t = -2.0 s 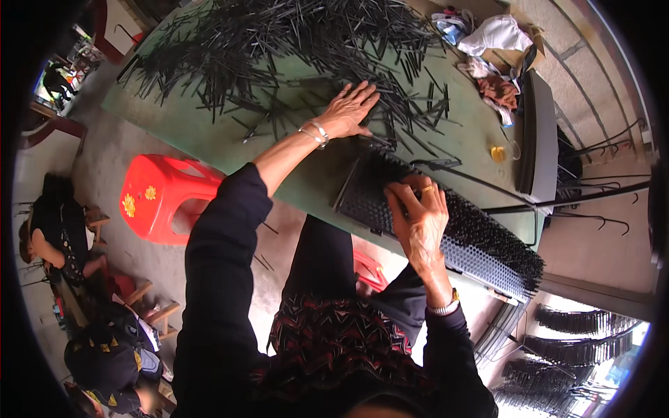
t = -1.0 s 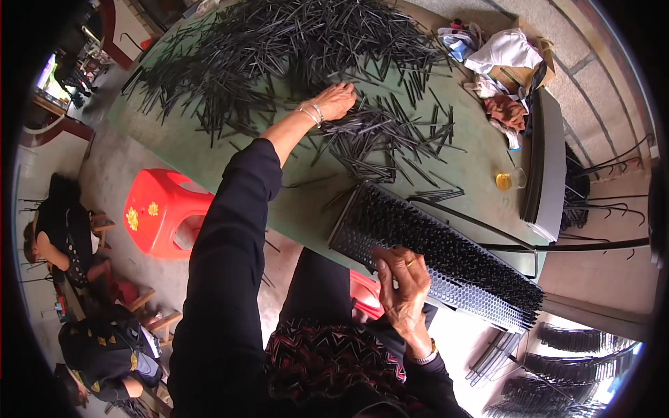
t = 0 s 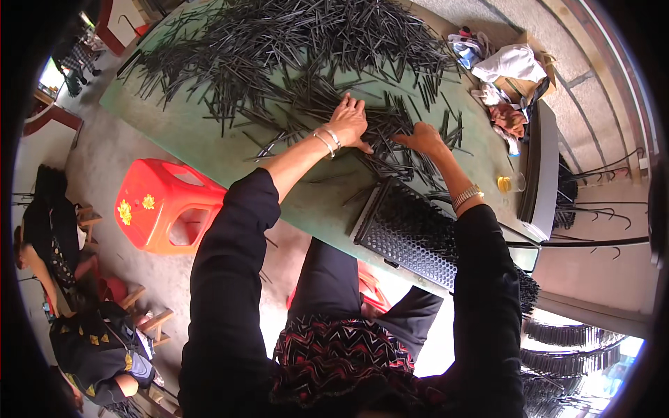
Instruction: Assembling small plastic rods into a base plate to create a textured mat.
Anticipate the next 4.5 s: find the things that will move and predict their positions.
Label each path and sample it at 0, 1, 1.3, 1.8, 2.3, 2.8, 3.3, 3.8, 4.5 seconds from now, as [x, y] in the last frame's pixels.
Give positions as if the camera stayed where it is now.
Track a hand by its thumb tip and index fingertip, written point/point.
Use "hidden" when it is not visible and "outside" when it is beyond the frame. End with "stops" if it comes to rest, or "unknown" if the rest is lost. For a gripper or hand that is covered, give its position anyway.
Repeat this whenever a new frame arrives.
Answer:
bundle of black plastic rods: [384, 136] [403, 120] [378, 95] [380, 105] [370, 100] [363, 100] [369, 125] [311, 118] [348, 112]
left hand: [364, 153]/[355, 109] [411, 111]/[392, 114] [394, 90]/[378, 100] [372, 71]/[373, 75] [354, 67]/[357, 72] [336, 61]/[337, 68] [371, 100]/[372, 107] [330, 111]/[325, 111] [349, 131]/[343, 116]
right hand: [388, 141]/[413, 133] [406, 119]/[408, 126] [389, 105]/[387, 103] [397, 85]/[399, 81] [370, 120]/[383, 107] [396, 124]/[396, 125] [376, 117]/[381, 111] [351, 174]/[351, 169] [336, 149]/[364, 100]

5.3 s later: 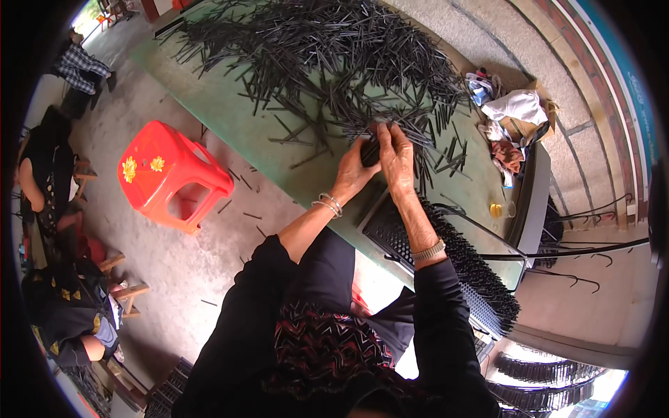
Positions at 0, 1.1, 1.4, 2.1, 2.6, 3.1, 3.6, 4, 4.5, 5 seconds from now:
bundle of black plastic rods: [371, 150] [359, 159] [351, 168] [352, 175] [368, 207] [394, 278] [389, 286] [386, 288] [377, 270] [372, 274]
thin black plastic rod: hidden hidden hidden hidden hidden hidden hidden hidden [403, 276] [450, 234]
left hand: [381, 160]/[367, 143] [368, 170]/[358, 155] [366, 175]/[354, 161] [358, 183]/[351, 167] [382, 208]/[385, 205] [407, 284]/[407, 283] [401, 296]/[399, 293] [397, 297]/[398, 290] [391, 276]/[390, 274] [388, 280]/[386, 277]
right hand: [378, 124]/[373, 129] [372, 127]/[357, 130] [359, 145]/[352, 142] [435, 162]/[411, 150] [425, 222]/[415, 209] [415, 273]/[414, 268] [419, 280]/[415, 276] [416, 281]/[415, 280] [417, 265]/[418, 263] [446, 237]/[452, 238]

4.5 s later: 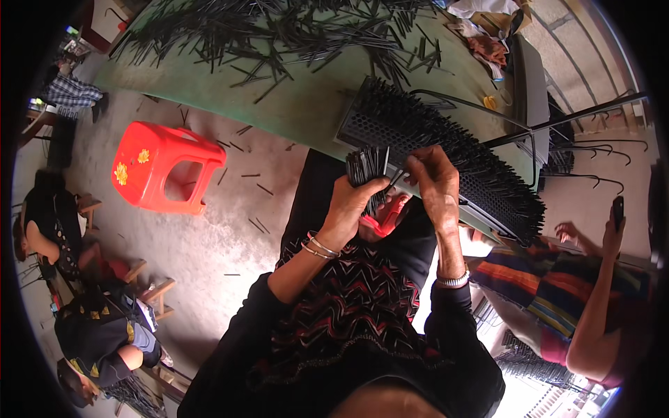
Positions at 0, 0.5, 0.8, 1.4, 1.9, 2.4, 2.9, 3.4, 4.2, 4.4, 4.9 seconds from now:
thin black plastic rod: [398, 177] [438, 119] hidden hidden hidden hidden hidden hidden hidden hidden hidden
right hand: [410, 161]/[412, 159] [435, 123]/[441, 123] [423, 123]/[426, 120] [402, 143]/[407, 136] [401, 161]/[403, 159] [435, 127]/[436, 123] [424, 118]/[425, 114] [404, 134]/[406, 121] [392, 158]/[389, 154] [392, 154]/[389, 150] [388, 158]/[386, 154]

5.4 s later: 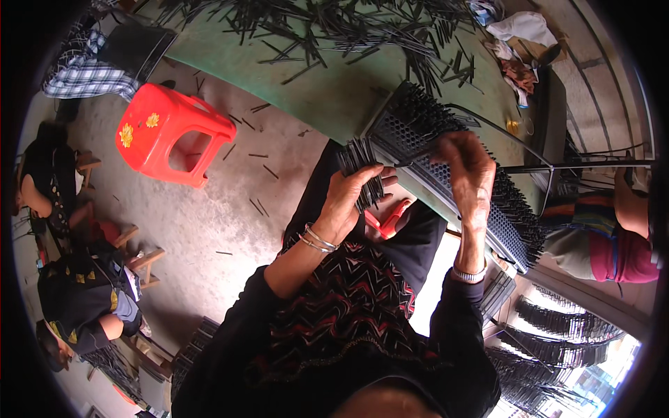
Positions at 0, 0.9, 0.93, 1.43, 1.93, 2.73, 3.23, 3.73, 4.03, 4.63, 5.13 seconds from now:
bundle of black plastic rods: [362, 170] [373, 180] [372, 180] [371, 181] [373, 185] [373, 190] stops
few thin black plastic rods: [416, 158] [413, 112] [413, 113] [411, 113] [412, 111] [411, 109] stops
left hand: [379, 167]/[384, 165] [384, 179]/[393, 174] [384, 179]/[393, 174] [385, 181]/[392, 180] [388, 184]/[392, 190] [389, 191]/[394, 197] [390, 194]/[393, 200] stops
right hand: [439, 144]/[437, 139] [436, 109]/[435, 105] [437, 109]/[434, 105] [436, 108]/[436, 104] [437, 106]/[437, 102] [432, 102]/[431, 100] [435, 103]/[433, 102] [437, 104]/[435, 102] [433, 105]/[431, 101] [421, 107]/[419, 100] [424, 106]/[422, 97]

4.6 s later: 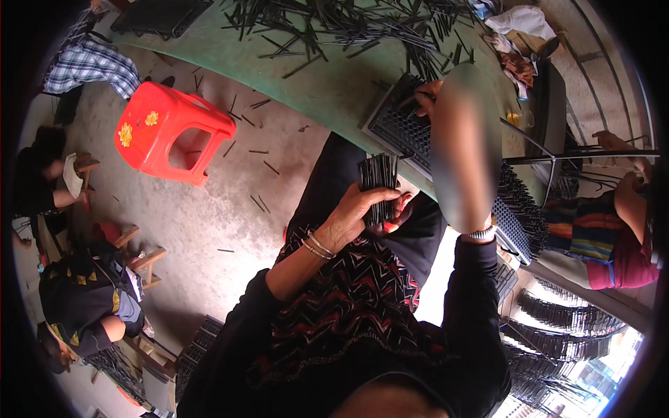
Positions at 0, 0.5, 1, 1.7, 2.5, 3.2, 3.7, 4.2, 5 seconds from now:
bundle of black plastic rods: [377, 187] [376, 186] [377, 187] [362, 179] [370, 182] [375, 182] [373, 180] [381, 172] [388, 179]
few thin black plastic rods: hidden hidden hidden [427, 140] [427, 100] [420, 97] [413, 99] hidden hidden
left hand: [395, 192]/[396, 193] [393, 190]/[395, 194] [393, 189]/[397, 193] [378, 178]/[381, 179] [385, 180]/[389, 182] [394, 182]/[395, 187] [390, 182]/[394, 183] [397, 176]/[401, 172] [406, 183]/[406, 179]
right hand: [422, 99]/[420, 92] [426, 98]/[423, 89] [447, 103]/[444, 100] [453, 127]/[449, 121] [440, 102]/[438, 96] [432, 100]/[430, 91] [423, 103]/[421, 93] [414, 105]/[414, 93] [416, 158]/[412, 154]

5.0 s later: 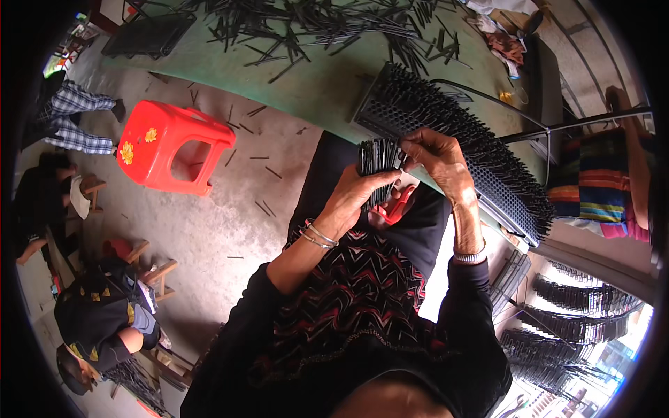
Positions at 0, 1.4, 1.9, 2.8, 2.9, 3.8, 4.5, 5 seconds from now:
left hand: [396, 172]/[398, 168] [379, 162]/[384, 163] [386, 163]/[390, 163] [387, 154]/[390, 154] [391, 155]/[395, 155] [396, 166]/[400, 165] [399, 168]/[402, 167] [404, 172]/[408, 172]
right hand: [405, 145]/[401, 143] [435, 97]/[435, 92] [408, 108]/[409, 97] [443, 124]/[440, 120] [447, 114]/[446, 110] [421, 108]/[421, 98] [417, 133]/[418, 123] [415, 155]/[412, 147]

